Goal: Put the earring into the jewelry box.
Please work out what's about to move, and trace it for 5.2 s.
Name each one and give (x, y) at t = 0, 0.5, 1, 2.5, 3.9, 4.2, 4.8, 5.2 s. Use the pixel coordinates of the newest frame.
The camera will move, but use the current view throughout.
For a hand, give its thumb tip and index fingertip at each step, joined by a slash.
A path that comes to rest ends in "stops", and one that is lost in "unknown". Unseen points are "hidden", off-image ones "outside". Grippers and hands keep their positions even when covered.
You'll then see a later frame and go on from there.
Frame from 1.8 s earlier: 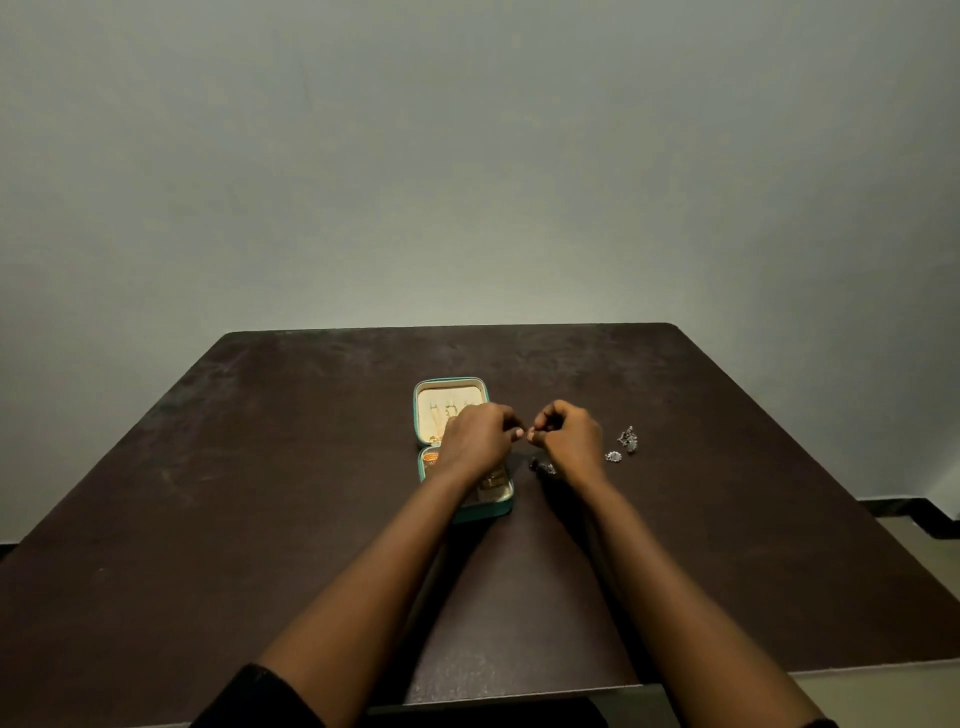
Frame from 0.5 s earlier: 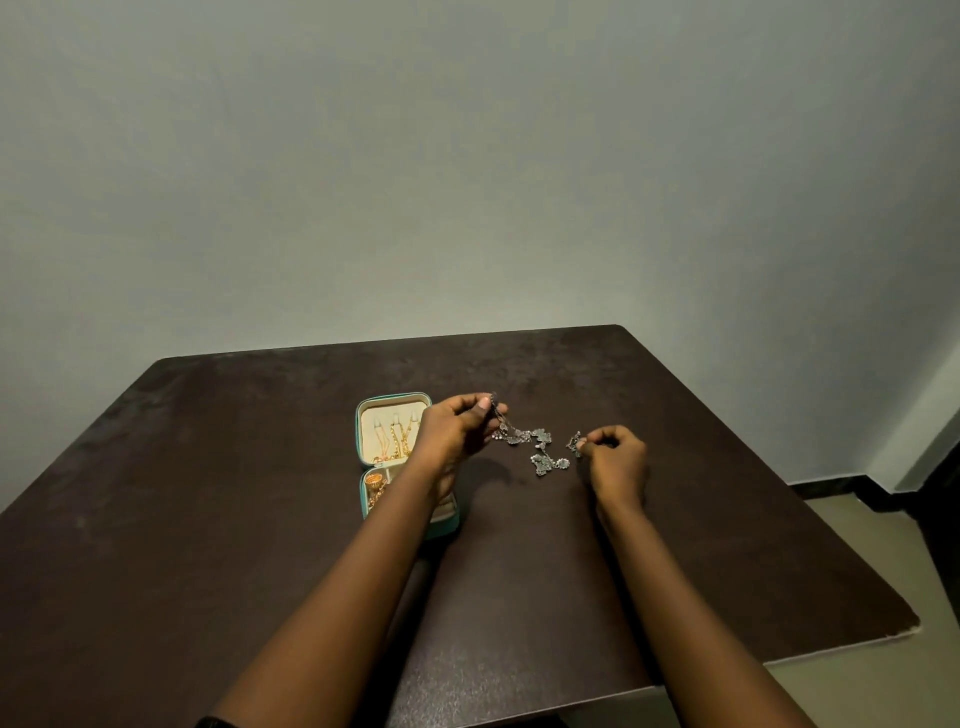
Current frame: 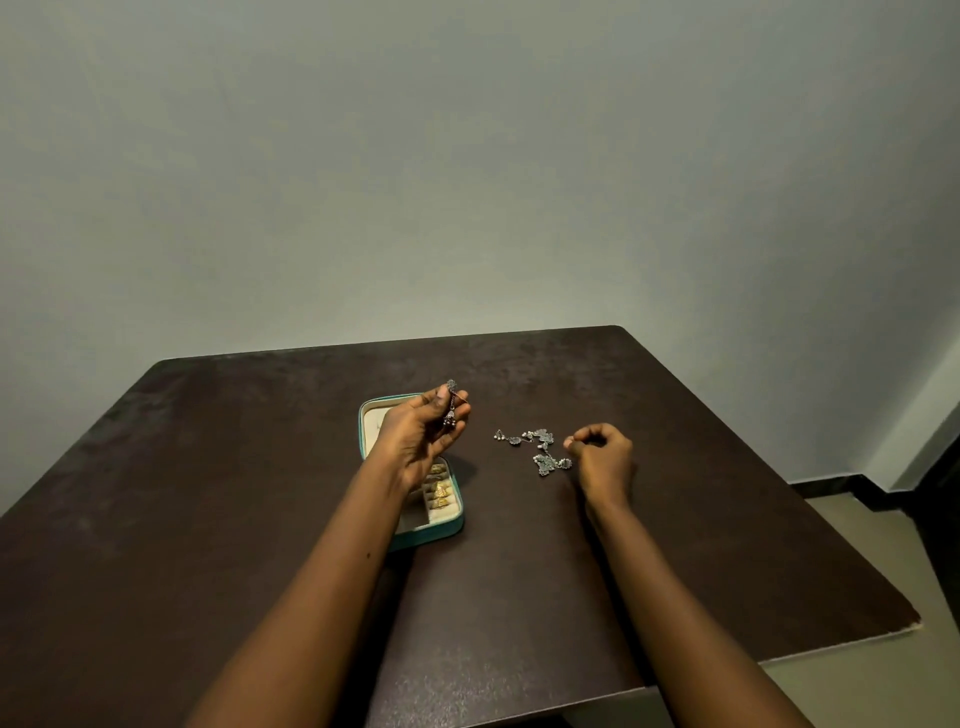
silver dangling earring with round stud: (450, 405) (468, 414) (462, 417) (456, 408) (460, 407) (447, 403) (457, 413) (468, 418)
silver chain drop earring: (509, 438) (509, 438) hidden (497, 428) (485, 430) (501, 411) (512, 444) (511, 453)
right hand: (566, 445)/(572, 440) (564, 437)/(566, 428) (495, 429)/(499, 429) (507, 422)/(504, 411) (500, 409)/(493, 403) (500, 391)/(497, 384) (501, 417)/(496, 418) (507, 440)/(498, 440)

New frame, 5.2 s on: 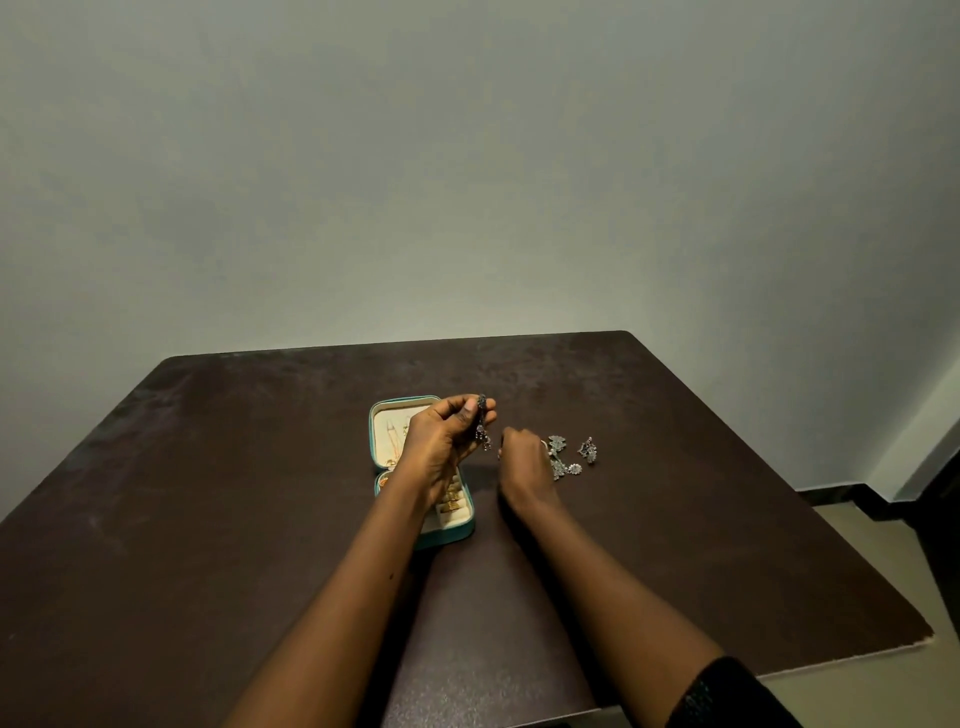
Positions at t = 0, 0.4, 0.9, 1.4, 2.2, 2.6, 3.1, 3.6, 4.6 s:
silver dangling earring with round stud: (482, 422) (490, 422) (499, 423) (495, 417) (480, 394) (438, 388) (393, 450) (392, 469) (415, 493)
silver dangling earring with round stud: (588, 449) (588, 449) (588, 449) (575, 426) (540, 376) (503, 379) (421, 460) (424, 482) (428, 499)
left hand: (478, 401)/(487, 397) (486, 403)/(493, 399) (497, 404)/(504, 400) (490, 399)/(500, 395) (477, 379)/(489, 372) (434, 369)/(449, 364) (393, 434)/(407, 428) (391, 455)/(398, 448) (416, 472)/(422, 469)
right hand: (517, 444)/(508, 444) (537, 427)/(540, 435) (609, 466)/(597, 456) (583, 420)/(580, 417) (534, 354)/(531, 351) (500, 357)/(495, 354) (427, 446)/(413, 448) (432, 457)/(422, 460) (444, 499)/(440, 485)

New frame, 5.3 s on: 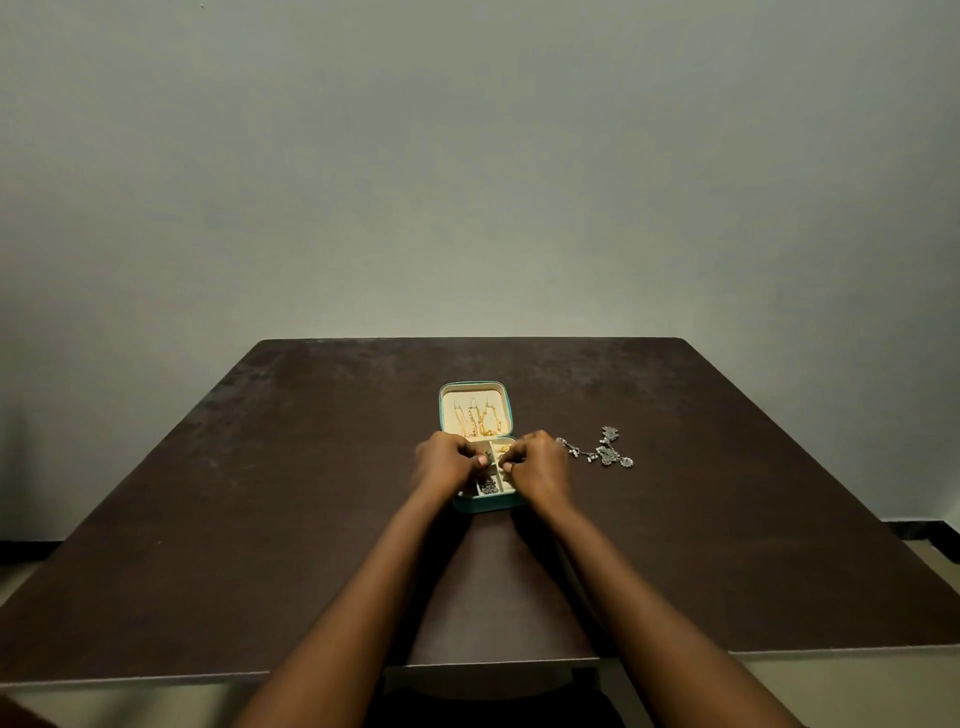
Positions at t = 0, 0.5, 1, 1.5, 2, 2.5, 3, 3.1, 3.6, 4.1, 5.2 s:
silver bell-shaped earring: (609, 434) (609, 434) (609, 434) (609, 434) (606, 434) (657, 429) (672, 429) (669, 431) (661, 432) (633, 440) (629, 460)
silver bell-shaped earring: (607, 455) (607, 455) (607, 455) (607, 455) (607, 455) (607, 455) (604, 447) (603, 445) (600, 437) (607, 436) (601, 430)
left hand: (483, 455)/(479, 456) (477, 462)/(479, 452) (538, 437)/(541, 429) (589, 462)/(589, 462) (589, 454)/(591, 453) (615, 459)/(602, 455) (620, 452)/(612, 455) (620, 445)/(617, 451) (598, 415)/(605, 430) (599, 429)/(610, 430) (597, 426)/(608, 418)
right hand: (513, 459)/(507, 451) (511, 460)/(506, 451) (549, 453)/(545, 444) (628, 449)/(626, 445) (612, 430)/(608, 431) (658, 423)/(658, 417) (659, 439)/(664, 419) (658, 444)/(661, 421) (651, 443)/(654, 423) (632, 427)/(635, 427) (619, 444)/(623, 443)

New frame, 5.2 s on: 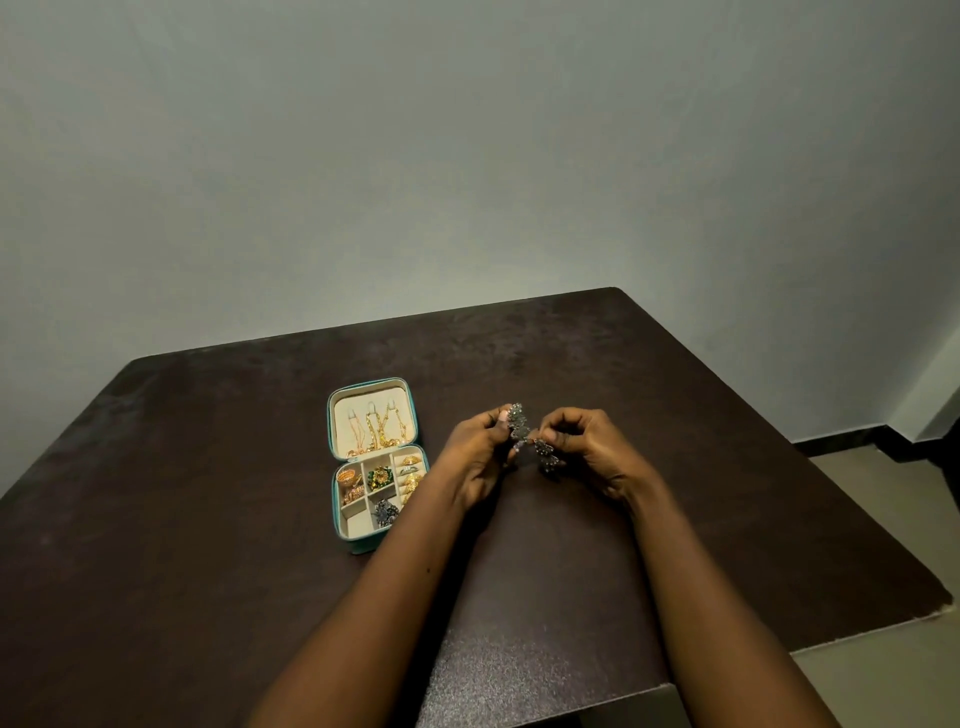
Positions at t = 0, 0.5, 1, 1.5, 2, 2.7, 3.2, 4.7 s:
silver bell-shaped earring: (547, 455) (536, 456) (505, 435) (477, 416) (393, 453) (360, 486) (363, 513) hidden
silver bell-shaped earring: (516, 422) (502, 413) (486, 402) (441, 399) (366, 442) (355, 481) (365, 506) hidden
left hand: (511, 418)/(521, 408) (497, 409)/(508, 402) (488, 395)/(498, 402) (453, 407)/(459, 396) (367, 442)/(387, 439) (351, 484)/(369, 482) (345, 485)/(360, 489) (360, 493)/(341, 478)
right hand: (537, 436)/(540, 436) (530, 433)/(530, 434) (507, 415)/(504, 417) (479, 425)/(474, 407) (409, 455)/(390, 442) (375, 475)/(363, 476) (372, 484)/(382, 484) (382, 494)/(376, 493)

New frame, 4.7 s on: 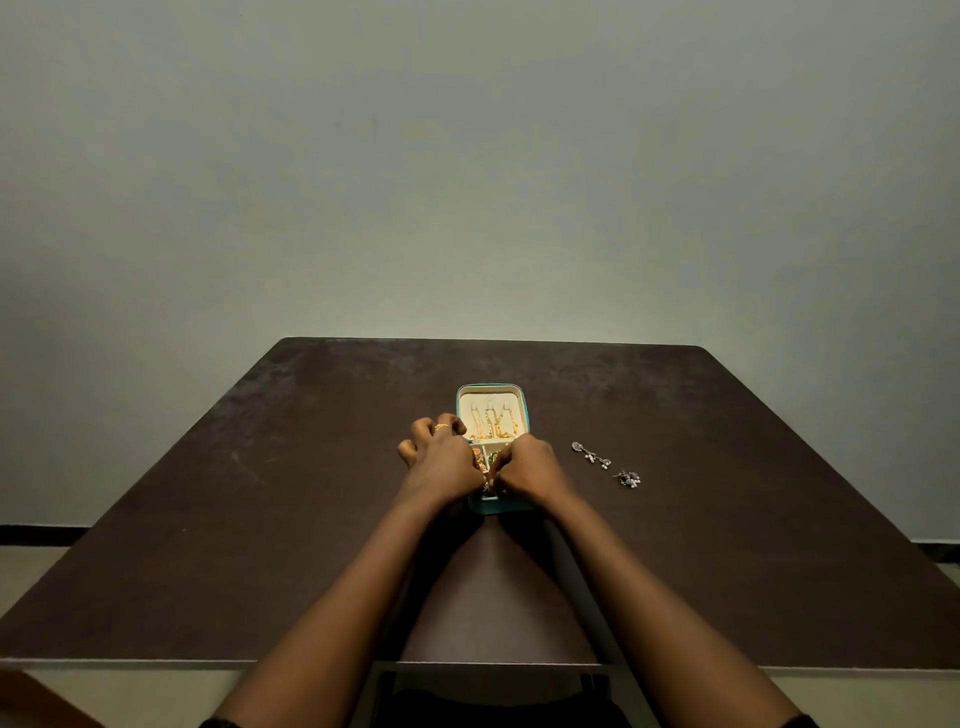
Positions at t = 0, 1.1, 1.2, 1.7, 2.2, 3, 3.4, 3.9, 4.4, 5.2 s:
silver chain drop earring: (590, 455) (590, 455) (590, 455) (590, 455) (590, 455) (595, 452) (593, 442) (590, 432) (588, 423) (609, 421)
silver chain drop earring: (629, 479) (629, 479) (629, 479) (629, 479) (629, 479) (620, 468) (610, 490) (605, 491) (608, 456) (617, 420)
left hand: (485, 466)/(466, 453) (471, 460)/(479, 454) (472, 457)/(483, 448) (556, 431)/(563, 421) (568, 434)/(573, 424) (585, 430)/(579, 432) (596, 424)/(589, 432) (579, 411)/(583, 416) (582, 400)/(584, 406) (607, 408)/(614, 412)
right hand: (504, 469)/(496, 469) (501, 475)/(493, 473) (502, 471)/(492, 468) (606, 435)/(591, 430) (634, 475)/(628, 462) (615, 448)/(624, 452) (623, 456)/(621, 458) (617, 480)/(608, 475) (615, 436)/(615, 436) (620, 402)/(618, 399)

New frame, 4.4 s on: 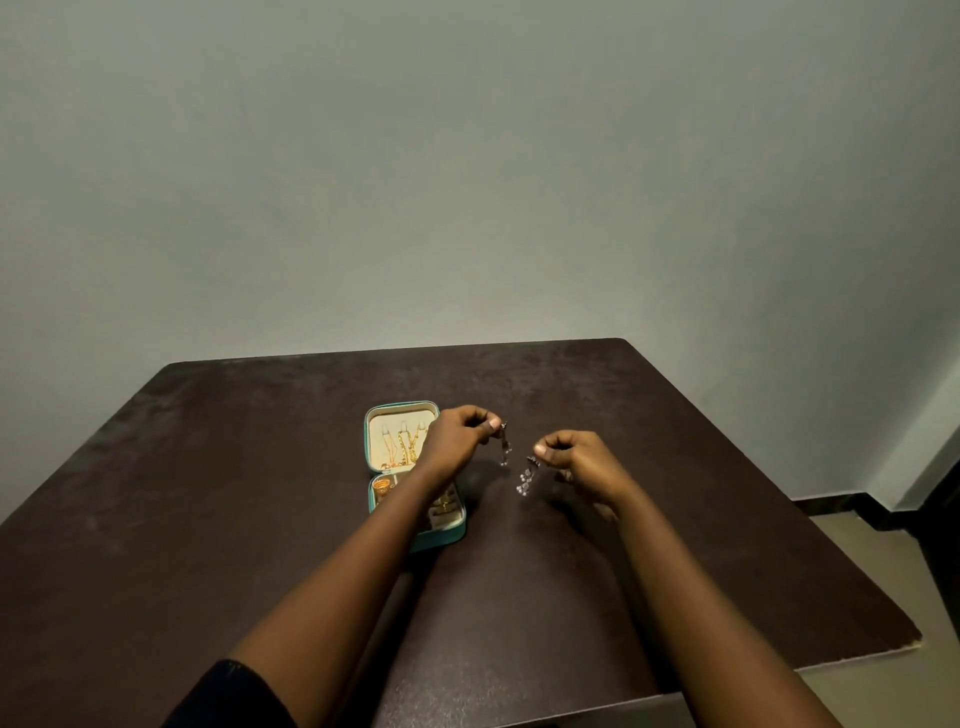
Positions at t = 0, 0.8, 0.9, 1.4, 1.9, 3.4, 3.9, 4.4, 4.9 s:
silver chain drop earring: (504, 443) (521, 445) (528, 449) (525, 454) (519, 464) (471, 434) (410, 419) (388, 427) (363, 476)
silver chain drop earring: (528, 474) (533, 437) (535, 443) (534, 442) hidden (510, 421) (471, 420) (452, 423) (418, 468)
left hand: (498, 416)/(501, 422) (520, 427)/(527, 432) (519, 423)/(527, 428) (518, 436)/(528, 438) (511, 443)/(522, 446) (471, 404)/(478, 409) (418, 399)/(424, 390) (397, 404)/(403, 398) (369, 453)/(375, 448)
right hand: (534, 452)/(533, 454) (535, 417)/(532, 416) (534, 415)/(532, 415) (535, 426)/(530, 421) (532, 436)/(527, 433) (504, 399)/(507, 391) (465, 410)/(465, 399) (444, 410)/(442, 401) (413, 452)/(400, 449)

